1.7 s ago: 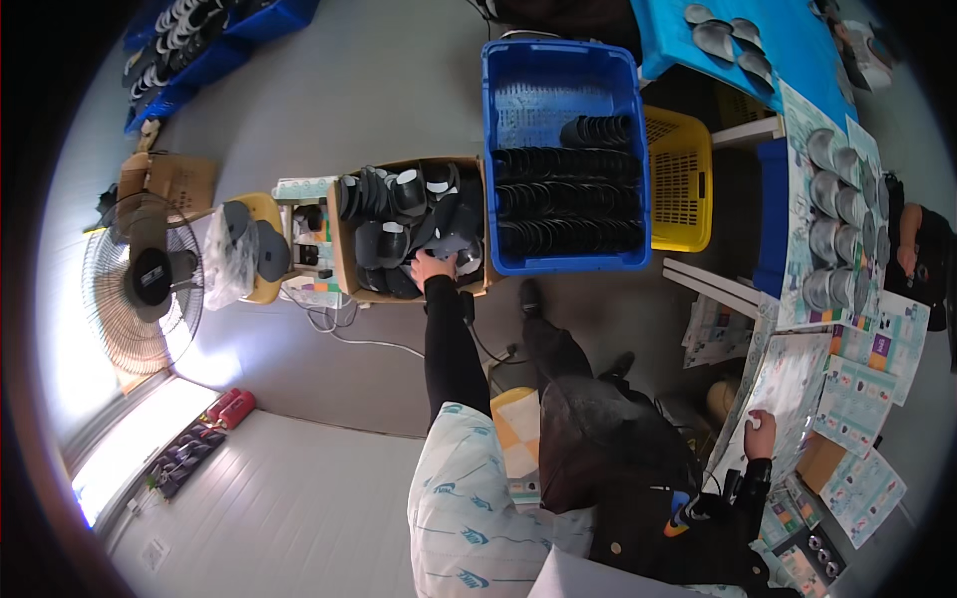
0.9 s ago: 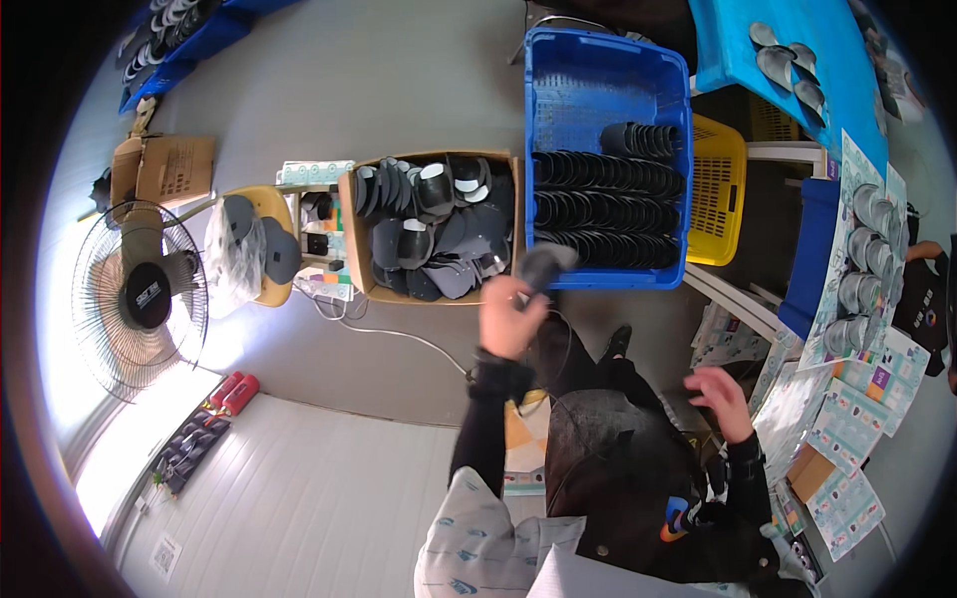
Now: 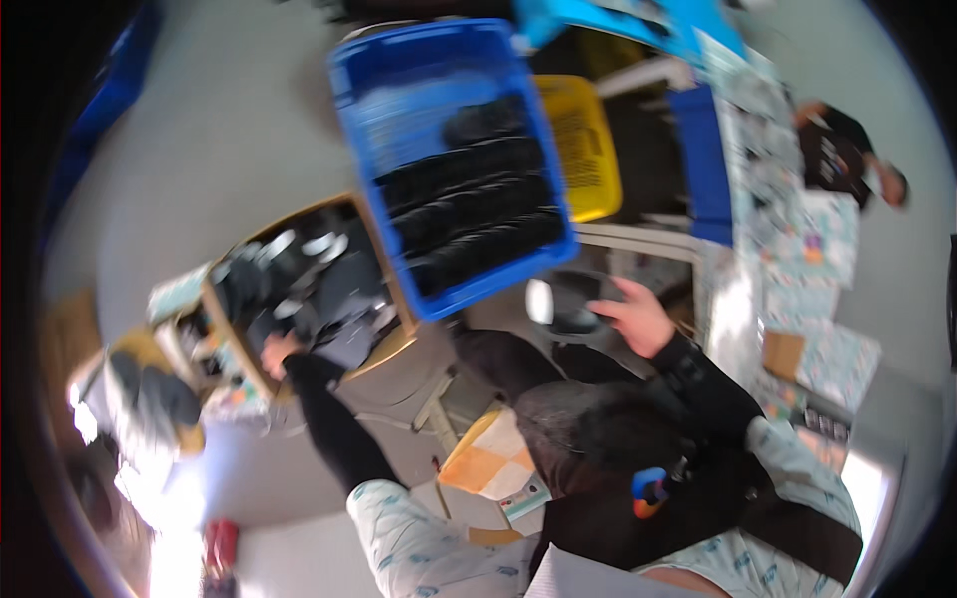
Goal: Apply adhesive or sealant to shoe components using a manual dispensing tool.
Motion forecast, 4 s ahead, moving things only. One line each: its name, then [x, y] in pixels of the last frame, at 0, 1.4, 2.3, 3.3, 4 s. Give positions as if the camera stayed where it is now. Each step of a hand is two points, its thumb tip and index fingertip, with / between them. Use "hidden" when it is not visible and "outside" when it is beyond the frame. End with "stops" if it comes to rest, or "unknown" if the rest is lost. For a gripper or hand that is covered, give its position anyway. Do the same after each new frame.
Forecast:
black curved shoe piece with white patch: [567, 302] [747, 379] [758, 340] [775, 334] [769, 339]
black curved shoe piece with white patch: [268, 329] [727, 309] [738, 252] stops
left hand: [295, 325]/[279, 331] [706, 291]/[704, 279] [767, 335]/[752, 322] [774, 334]/[774, 320] [769, 339]/[769, 325]
right hand: [598, 305]/[598, 281] [751, 387]/[747, 383] [755, 349]/[753, 341] [776, 340]/[774, 330] [771, 345]/[767, 338]

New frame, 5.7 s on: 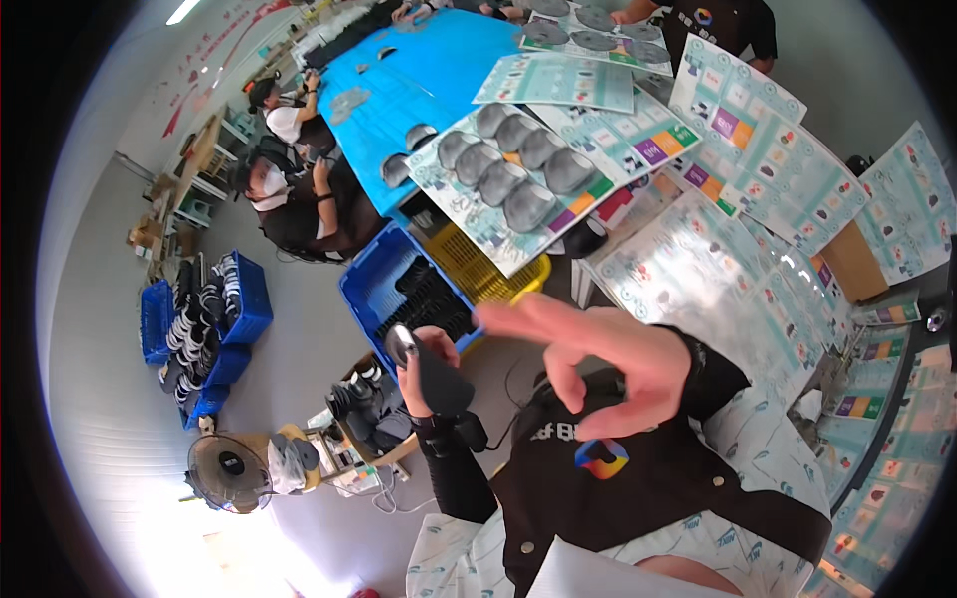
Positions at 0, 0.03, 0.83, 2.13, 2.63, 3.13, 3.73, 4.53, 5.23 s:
black curved shoe piece with white patch: [432, 372] [432, 368] [627, 325] [611, 281] [524, 296] [540, 312] [601, 310] [661, 331] [702, 312]
adhesive spray gun with orange hose: hidden hidden [769, 437] [769, 437] [769, 437] [769, 437] [769, 437] [760, 441] [783, 408]
left hand: [416, 345]/[443, 334] [423, 343]/[447, 331] [546, 334]/[560, 302] [584, 284]/[582, 272] [519, 294]/[531, 292] [541, 318]/[539, 309] [598, 313]/[593, 306] [644, 331]/[632, 330] [678, 308]/[669, 306]
right hand: [597, 449]/[531, 311] [579, 440]/[512, 306] [712, 277]/[749, 262] [585, 348]/[571, 334] [571, 310]/[543, 309] [558, 315]/[562, 299] [621, 324]/[634, 310] [753, 459]/[773, 454] [767, 424]/[770, 414]

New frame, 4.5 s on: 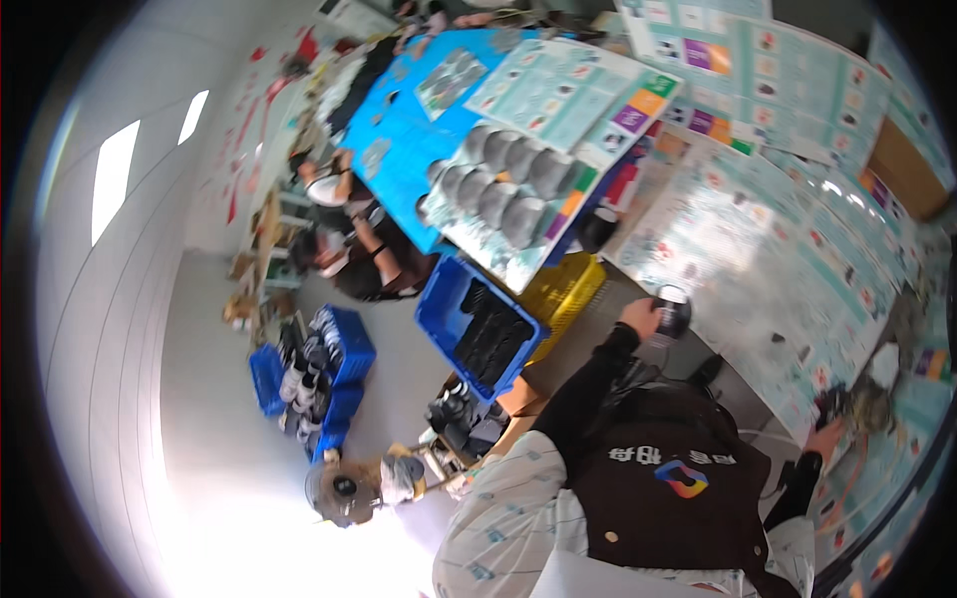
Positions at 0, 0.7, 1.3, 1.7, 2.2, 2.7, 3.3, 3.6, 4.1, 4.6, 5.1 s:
black curved shoe piece with white patch: [671, 311] [720, 277] [736, 267] stops
adhesive spray gun with orange hose: [830, 405] [836, 375] [764, 277] [756, 276] [764, 286] [754, 297] [753, 303] [768, 291] [758, 282] [770, 281] [757, 294]
left hand: [669, 308]/[660, 309] [705, 273]/[697, 272] [722, 267]/[715, 263] [717, 264]/[715, 264] [715, 268]/[715, 264] [713, 267]/[713, 264] [719, 270]/[718, 265] [724, 274]/[720, 268] [714, 266]/[709, 257] [668, 247]/[668, 248] [685, 248]/[683, 249]
right hand: [827, 425]/[848, 418] [822, 394]/[828, 379] [757, 295]/[761, 291] [757, 291]/[757, 289] [762, 302]/[760, 304] [752, 311]/[753, 306] [754, 317]/[753, 315] [766, 308]/[767, 308] [750, 298]/[755, 292] [757, 292]/[759, 282] [749, 308]/[749, 300]

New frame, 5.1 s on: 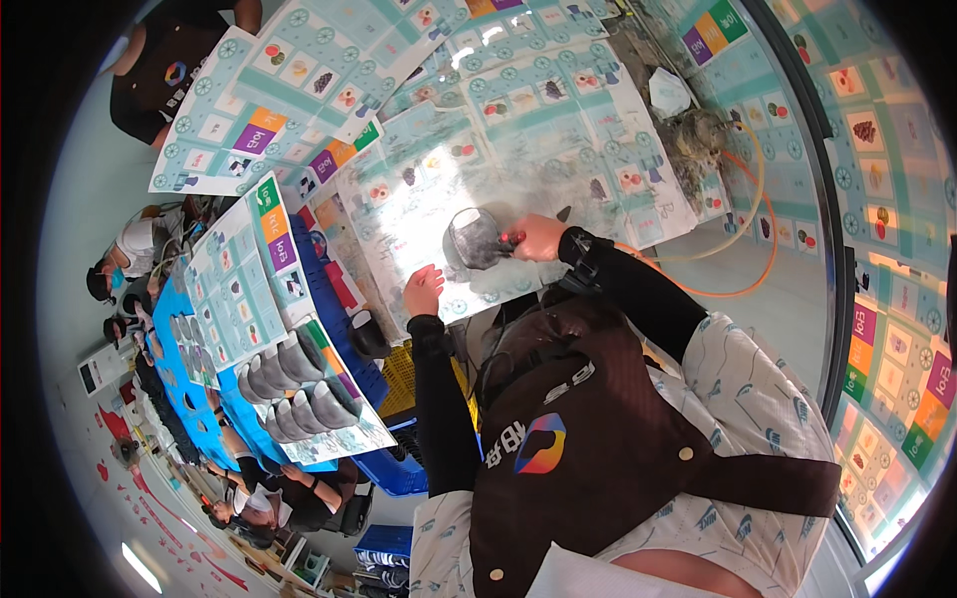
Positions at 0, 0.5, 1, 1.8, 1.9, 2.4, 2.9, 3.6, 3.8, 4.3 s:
black curved shoe piece with white patch: [477, 239] [477, 239] [463, 286] [327, 451] [324, 436] [325, 440] [310, 452] stops
black curved shoe piece with white patch: [369, 335] [369, 335] [369, 335] [369, 335] [369, 335] [369, 335] [372, 341] [430, 312] [452, 294] [446, 317]
adhesive spray gun with orange hose: [508, 239] [635, 197] [673, 185] [669, 202] [669, 202] [669, 202] [669, 202] [669, 202] [669, 202] [675, 184]
left hand: [430, 263]/[433, 261] [462, 239]/[455, 243] [439, 299]/[434, 301] [330, 472]/[325, 471] [324, 454]/[319, 452] [332, 468]/[322, 467] [399, 345]/[385, 350] [431, 313]/[423, 303] [449, 296]/[440, 287] [444, 314]/[437, 310]
right hand: [519, 246]/[512, 236] [641, 209]/[640, 196] [678, 195]/[686, 174] [581, 203]/[575, 191] [578, 221]/[570, 206] [508, 277]/[495, 264] [532, 271]/[519, 258] [463, 315]/[458, 289] [463, 287]/[464, 262] [661, 208]/[671, 184]

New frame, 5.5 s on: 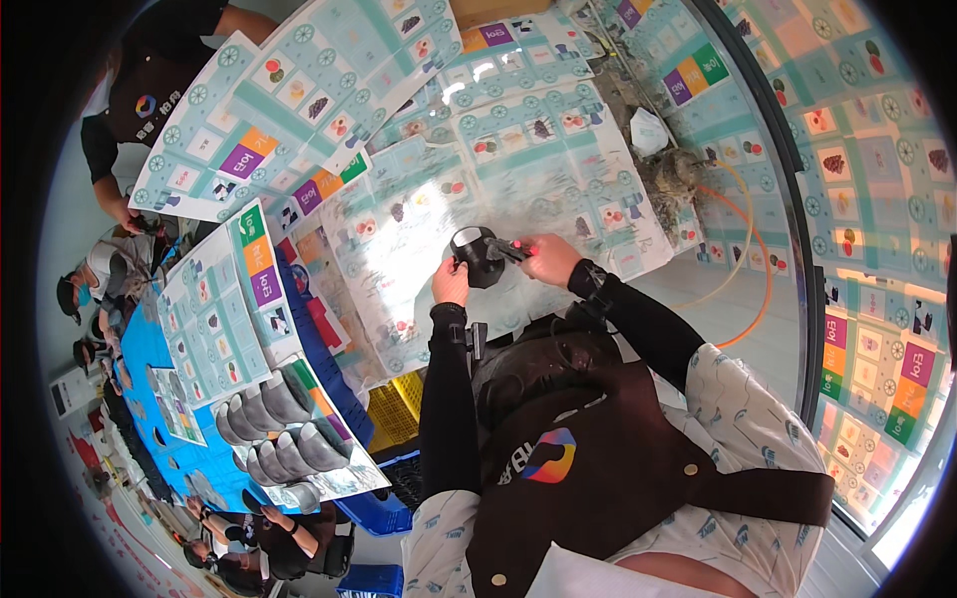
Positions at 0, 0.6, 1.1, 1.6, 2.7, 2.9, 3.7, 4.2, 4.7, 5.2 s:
black curved shoe piece with white patch: [478, 256] [480, 254] [484, 254] [481, 259] [487, 256] [501, 254] [501, 254] [501, 254] [485, 268] [500, 268]
adhesive spray gun with orange hose: [511, 250] [512, 253] [520, 254] [515, 267] [521, 245] [524, 235] [523, 243] [575, 231] [656, 218] [659, 227]
left hand: [463, 257]/[458, 253] [466, 260]/[464, 253] [468, 258]/[464, 251] [462, 261]/[460, 252] [470, 261]/[455, 256] [452, 270]/[443, 263] [425, 295]/[422, 290] [439, 271]/[438, 272] [461, 249]/[453, 255] [495, 240]/[486, 241]
right hand: [524, 258]/[521, 250] [525, 249]/[525, 248] [534, 257]/[534, 256] [522, 264]/[522, 263] [525, 261]/[522, 252] [523, 253]/[520, 245] [523, 255]/[515, 249] [581, 243]/[577, 230] [658, 225]/[666, 204] [658, 232]/[657, 214]

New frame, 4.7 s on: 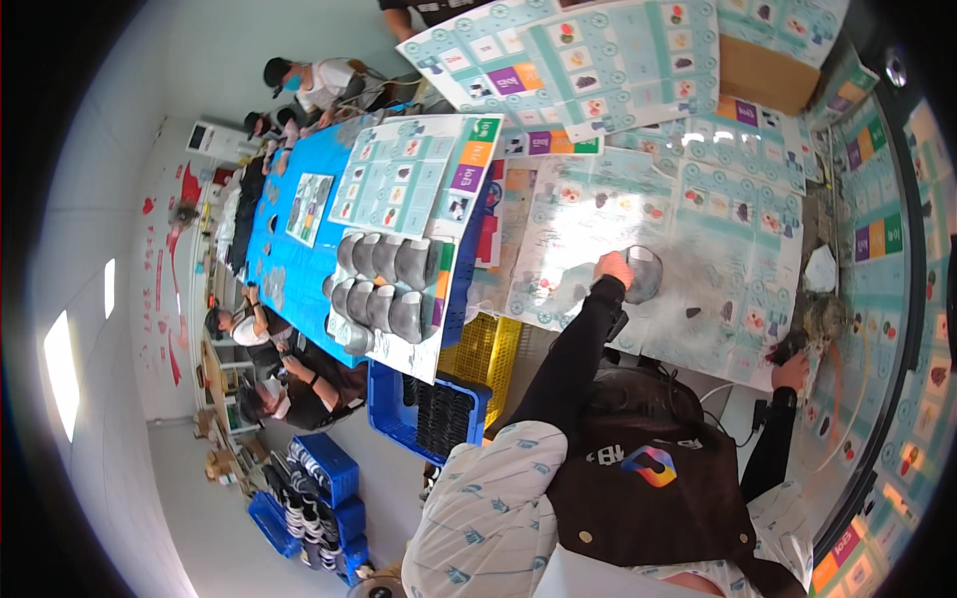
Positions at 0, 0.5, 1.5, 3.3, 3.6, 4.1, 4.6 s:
black curved shoe piece with white patch: [641, 274] [651, 284] [384, 362] [402, 344] stops
adhesive spray gun with orange hose: [787, 350] [784, 354] [759, 374] stops
left hand: [631, 262]/[622, 263] [660, 274]/[653, 270] [390, 371]/[383, 364] [399, 358]/[393, 355] [410, 366]/[406, 369] [437, 367]/[438, 364] [441, 368]/[440, 363]
right hand: [785, 361]/[802, 348] [781, 363]/[790, 348] [644, 314]/[639, 303] unknown

